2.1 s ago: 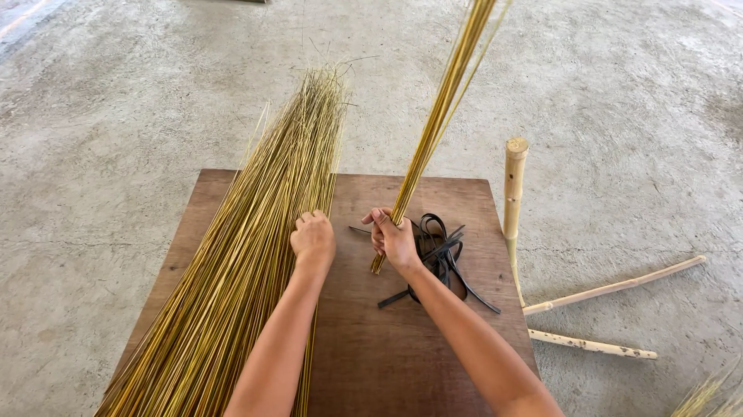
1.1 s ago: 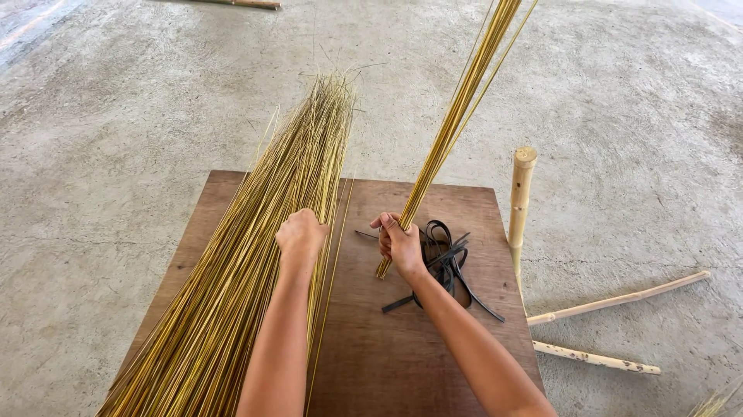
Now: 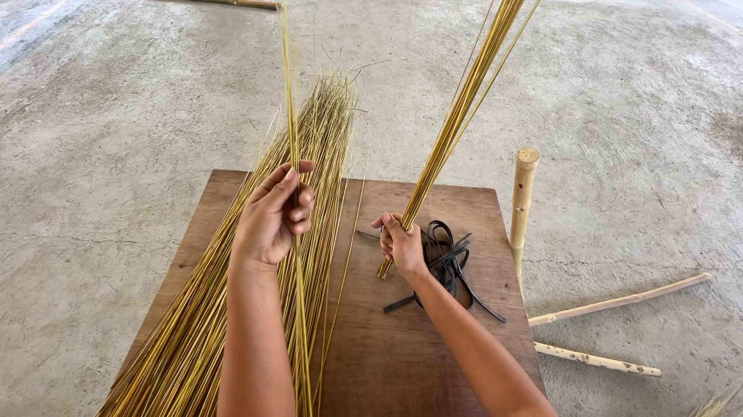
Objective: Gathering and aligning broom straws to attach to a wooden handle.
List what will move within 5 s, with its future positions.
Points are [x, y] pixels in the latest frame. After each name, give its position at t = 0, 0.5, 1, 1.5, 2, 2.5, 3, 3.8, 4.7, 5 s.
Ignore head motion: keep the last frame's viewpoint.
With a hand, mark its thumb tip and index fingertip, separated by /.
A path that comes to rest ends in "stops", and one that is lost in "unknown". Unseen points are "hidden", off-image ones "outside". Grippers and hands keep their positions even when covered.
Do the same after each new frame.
gathered bundle of broom straws: [449, 132] [450, 132] [426, 133] [327, 155] [410, 133] [421, 122] [456, 130] [452, 138] [421, 140] [422, 141]
small bunch of straws: [296, 208] [251, 213] [310, 226] [348, 246] [395, 194] [393, 169] hidden hidden hidden hidden
left hand: [290, 173]/[310, 167] [222, 139]/[244, 130] [307, 169]/[322, 165] [336, 159]/[342, 153] [360, 228]/[352, 225] [396, 209]/[409, 222] [400, 205]/[410, 212] [356, 244]/[338, 236] [343, 247]/[334, 246] [335, 241]/[325, 235]
right hand: [387, 213]/[376, 228] [387, 213]/[376, 227] [381, 213]/[368, 228] [337, 261]/[336, 277] [389, 190]/[387, 211] [399, 171]/[389, 177] [403, 186]/[386, 175] [394, 201]/[384, 193] [377, 228]/[369, 226] [378, 228]/[369, 226]

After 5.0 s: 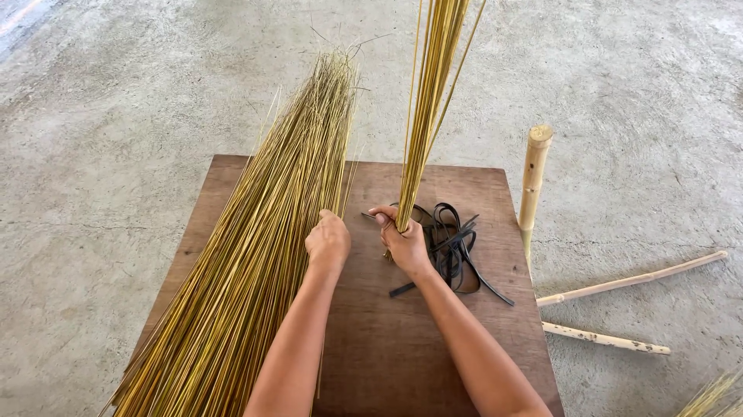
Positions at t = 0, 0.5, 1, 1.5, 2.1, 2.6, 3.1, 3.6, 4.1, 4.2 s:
gathered bundle of broom straws: [423, 125] [418, 124] [421, 126] [433, 130] [414, 130] [379, 131] [433, 130] [434, 127] [449, 131] [445, 132]
small bunch of straws: [336, 232] [338, 230] [353, 221] [295, 99] [372, 139] hidden hidden hidden hidden hidden
left hand: [335, 231]/[325, 225] [344, 238]/[339, 239] [362, 192]/[372, 198] outside/[282, 19] [378, 155]/[395, 161] [382, 182]/[409, 163] [409, 189]/[425, 199] [409, 191]/[417, 206] [407, 197]/[419, 213] [370, 184]/[380, 194]
right hand: [378, 217]/[370, 215] [377, 218]/[369, 216] [379, 216]/[370, 214] [381, 214]/[372, 213] [380, 219]/[371, 208] [363, 233]/[368, 234] [364, 237]/[357, 214] [369, 221]/[365, 212] [367, 234]/[360, 219] [367, 231]/[362, 230]

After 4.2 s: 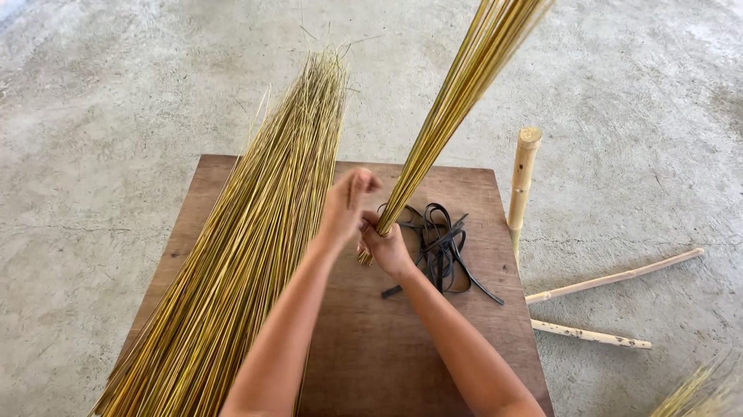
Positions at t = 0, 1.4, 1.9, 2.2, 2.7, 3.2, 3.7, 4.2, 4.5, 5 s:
gathered bundle of broom straws: [439, 130] [431, 128] [429, 126] [393, 129] [373, 135] [428, 125] [460, 104] [458, 82] [457, 110] [371, 140]
small bunch of straws: hidden [330, 206] [342, 211] [347, 216] [351, 193] [397, 148] hidden hidden hidden hidden
left hand: [364, 180]/[374, 191] [335, 171]/[345, 175] [343, 168]/[354, 169] [348, 145]/[358, 146] [325, 67]/[341, 56] [372, 27]/[403, 20] [409, 180]/[412, 192] [407, 161]/[407, 157] [382, 146]/[378, 118] [412, 162]/[413, 153]
right hand: [361, 229]/[355, 227] [361, 216]/[352, 217] [361, 216]/[349, 219] [355, 221]/[349, 231] [347, 234]/[340, 245] [382, 167]/[372, 171] [423, 104]/[415, 122] [429, 60]/[417, 80] [395, 139]/[389, 144] [356, 228]/[359, 195]

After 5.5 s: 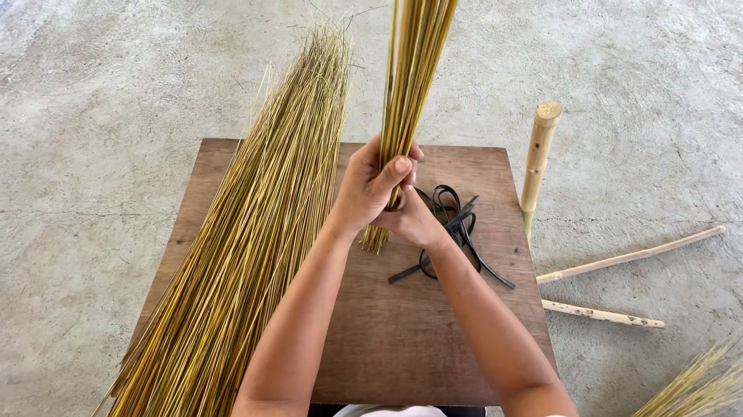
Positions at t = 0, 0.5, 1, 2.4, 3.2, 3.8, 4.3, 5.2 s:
gathered bundle of broom straws: [398, 125] [406, 117] [401, 114] [420, 111] [426, 113] [430, 110] [429, 113] [399, 118]
small bunch of straws: hidden hidden hidden hidden hidden hidden [257, 209] [335, 224]
left hand: [406, 159]/[418, 160] [401, 181]/[412, 193] [395, 172]/[404, 189] [394, 190]/[402, 205] [311, 174]/[296, 174] [273, 217]/[266, 224] [265, 203]/[266, 208] [337, 187]/[346, 193]
right hand: [367, 217]/[365, 191] [366, 216]/[365, 198] [365, 208]/[366, 197] [362, 212]/[361, 203] [361, 207]/[355, 208] [361, 204]/[354, 206] stops

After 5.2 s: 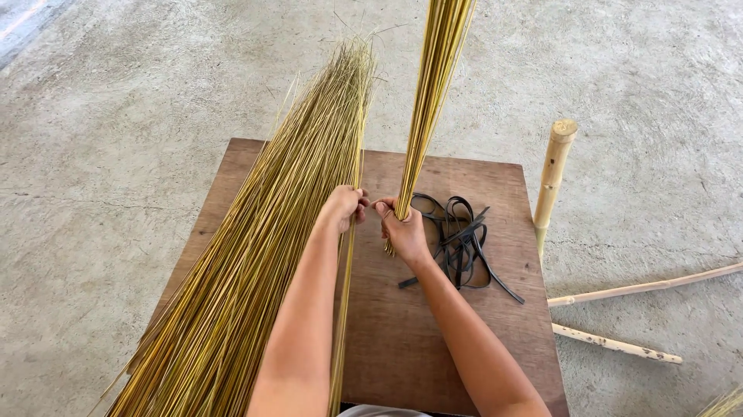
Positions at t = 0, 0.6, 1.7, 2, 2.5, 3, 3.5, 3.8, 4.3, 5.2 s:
gathered bundle of broom straws: [423, 125] [385, 130] [431, 129] [521, 113] [451, 108] [452, 112] [449, 112] [399, 116] [394, 120] [441, 122]
small bunch of straws: [352, 226] [382, 233] [428, 234] [461, 189] [411, 150] [391, 138] hidden hidden hidden hidden
left hand: [357, 190]/[365, 197] [360, 148]/[370, 148] [294, 187]/[258, 176] [294, 185]/[258, 175] [333, 140]/[352, 141] [399, 101]/[416, 115] [433, 74]/[467, 61] [382, 139]/[421, 147] [409, 155]/[409, 161] [426, 177]/[427, 185]
right hand: [378, 204]/[373, 208] [370, 216]/[369, 233] [402, 184]/[390, 187] [455, 143]/[439, 143] [403, 164]/[393, 172] [401, 167]/[386, 169] [392, 170]/[387, 176] [377, 216]/[379, 222] [372, 225]/[375, 230] [372, 199]/[375, 191]

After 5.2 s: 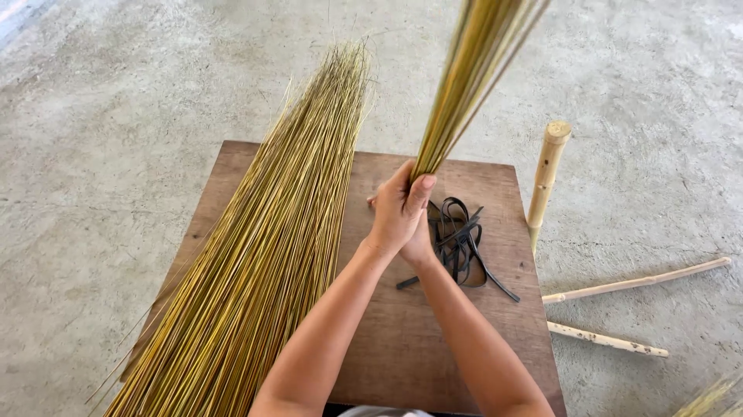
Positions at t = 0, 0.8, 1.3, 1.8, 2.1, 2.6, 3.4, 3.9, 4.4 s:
gathered bundle of broom straws: [443, 127] [445, 127] [442, 130] [445, 130] [446, 129] [444, 129] [392, 130] [391, 136] [437, 135]
small bunch of straws: hidden hidden [217, 238] [197, 227] [222, 222] [289, 219] [362, 208] [383, 210] [411, 193]
left hand: [429, 182]/[429, 190] [220, 205]/[209, 220] [227, 234]/[222, 247] [206, 217]/[211, 224] [237, 215]/[232, 230] [296, 209]/[296, 216] [335, 142]/[345, 142] [287, 154]/[270, 146] [251, 200]/[221, 198]
right hand: [373, 204]/[376, 196] [371, 212]/[363, 212] [371, 213]/[363, 213] [371, 213]/[363, 213] [372, 212]/[363, 213] [371, 210]/[363, 211] [364, 222]/[354, 229] [374, 224]/[364, 225] [394, 202]/[384, 196]

